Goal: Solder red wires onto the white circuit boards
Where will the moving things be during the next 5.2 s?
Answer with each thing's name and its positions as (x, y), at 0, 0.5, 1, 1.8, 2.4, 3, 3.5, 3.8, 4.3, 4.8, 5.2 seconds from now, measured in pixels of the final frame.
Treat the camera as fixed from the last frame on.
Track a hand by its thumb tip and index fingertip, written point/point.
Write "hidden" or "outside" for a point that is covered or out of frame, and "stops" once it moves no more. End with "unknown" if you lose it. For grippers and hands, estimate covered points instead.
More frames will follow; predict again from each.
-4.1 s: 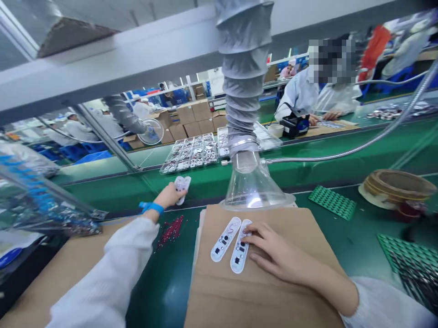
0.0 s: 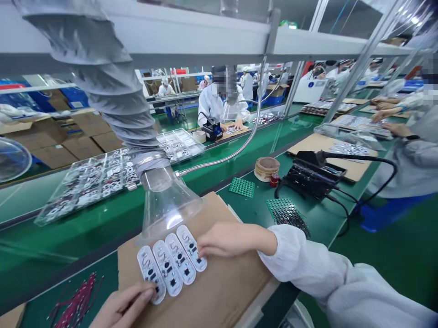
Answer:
black soldering iron: (335, 156) (295, 177) (262, 195) (227, 227) (223, 229) (217, 227) (216, 228) (214, 230) (214, 237) (211, 237) (210, 238)
thin silver solder wire: hidden hidden (133, 265) (137, 272) (138, 272) (132, 269) (135, 267) (136, 267) (132, 262) stops

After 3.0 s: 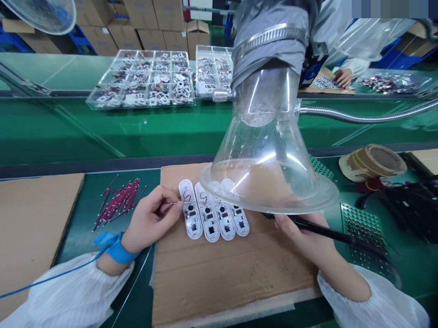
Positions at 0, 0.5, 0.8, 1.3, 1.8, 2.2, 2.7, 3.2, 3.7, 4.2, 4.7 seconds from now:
black soldering iron: (305, 224) (299, 222) (295, 223) (290, 230) (288, 229) (280, 226) (284, 227) (275, 227) (274, 227) (273, 230) (258, 227)
thin silver solder wire: (177, 203) (179, 203) (180, 204) (179, 198) (174, 198) (177, 199) (174, 198) (175, 198) (173, 198) stops
left hand: (179, 202)/(174, 207) (181, 202)/(177, 206) (182, 203)/(179, 207) (180, 200)/(177, 203) (175, 197)/(173, 201) (178, 199)/(176, 202) (174, 197)/(172, 202) (176, 198)/(174, 202) (172, 198)/(171, 202) (166, 195)/(164, 201) (169, 196)/(167, 202)
right hand: (273, 210)/(277, 218) (274, 208)/(275, 220) (270, 211)/(272, 218) (269, 218)/(269, 219) (262, 214)/(263, 216) (256, 214)/(257, 215) (262, 214)/(263, 216) (254, 215)/(255, 217) (251, 214)/(253, 217) (254, 215)/(254, 218) (239, 216)/(241, 216)

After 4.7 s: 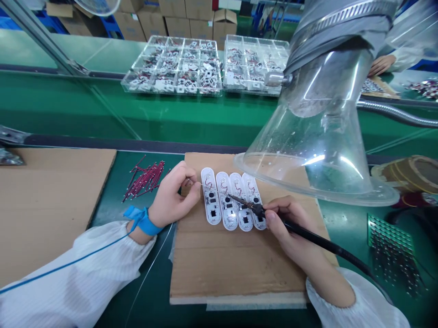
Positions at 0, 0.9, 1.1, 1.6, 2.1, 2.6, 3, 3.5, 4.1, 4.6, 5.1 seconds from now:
black soldering iron: (287, 223) (286, 223) (296, 223) (283, 225) (281, 224) (291, 228) (276, 217) (265, 214) (275, 212) (261, 214) (261, 213)
thin silver solder wire: (198, 183) (200, 185) (197, 182) (198, 183) (199, 184) (182, 176) (188, 183) stops
left hand: (196, 181)/(194, 186) (198, 183)/(196, 188) (195, 180)/(192, 185) (194, 181)/(193, 186) (197, 182)/(196, 188) (175, 174)/(174, 178) (182, 180)/(180, 186) (183, 179)/(181, 186) (180, 179)/(178, 185) (182, 179)/(180, 186) (183, 181)/(182, 187)
right hand: (264, 210)/(265, 211) (263, 210)/(264, 211) (272, 208)/(271, 210) (260, 210)/(261, 211) (258, 211)/(259, 212) (265, 214)/(266, 214) (251, 201)/(254, 207) (242, 202)/(245, 203) (252, 196)/(254, 204) (239, 202)/(242, 204) (238, 203)/(241, 204)

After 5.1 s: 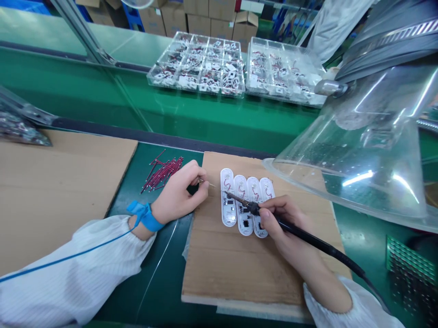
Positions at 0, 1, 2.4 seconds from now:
black soldering iron: (283, 223) (283, 225) (377, 271)
thin silver solder wire: (209, 183) (208, 182) (181, 201)
left hand: (204, 181)/(203, 187) (202, 178)/(200, 186) (188, 198)/(189, 198)
right hand: (258, 209)/(260, 211) (260, 212)/(262, 213) (379, 264)/(362, 252)

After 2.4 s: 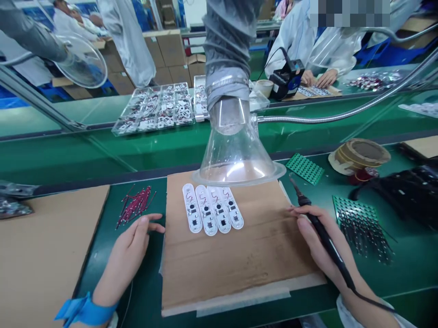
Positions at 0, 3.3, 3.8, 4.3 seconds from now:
black soldering iron: (318, 226) outside stops
thin silver solder wire: (149, 221) hidden hidden (169, 247)

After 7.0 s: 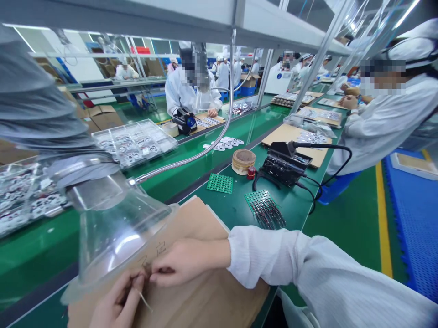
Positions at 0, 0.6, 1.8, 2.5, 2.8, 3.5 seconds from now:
thin silver solder wire: hidden (146, 267) (139, 304) (138, 307) (137, 304) (122, 325)
banded bundle of red wires: (251, 172) (253, 171) (160, 271) (156, 276) (154, 279) (163, 267)
right hand: (153, 280)/(164, 276) (242, 173)/(250, 176) (161, 265)/(135, 266) (153, 270)/(134, 273) (150, 276)/(130, 284) (157, 284)/(153, 275)

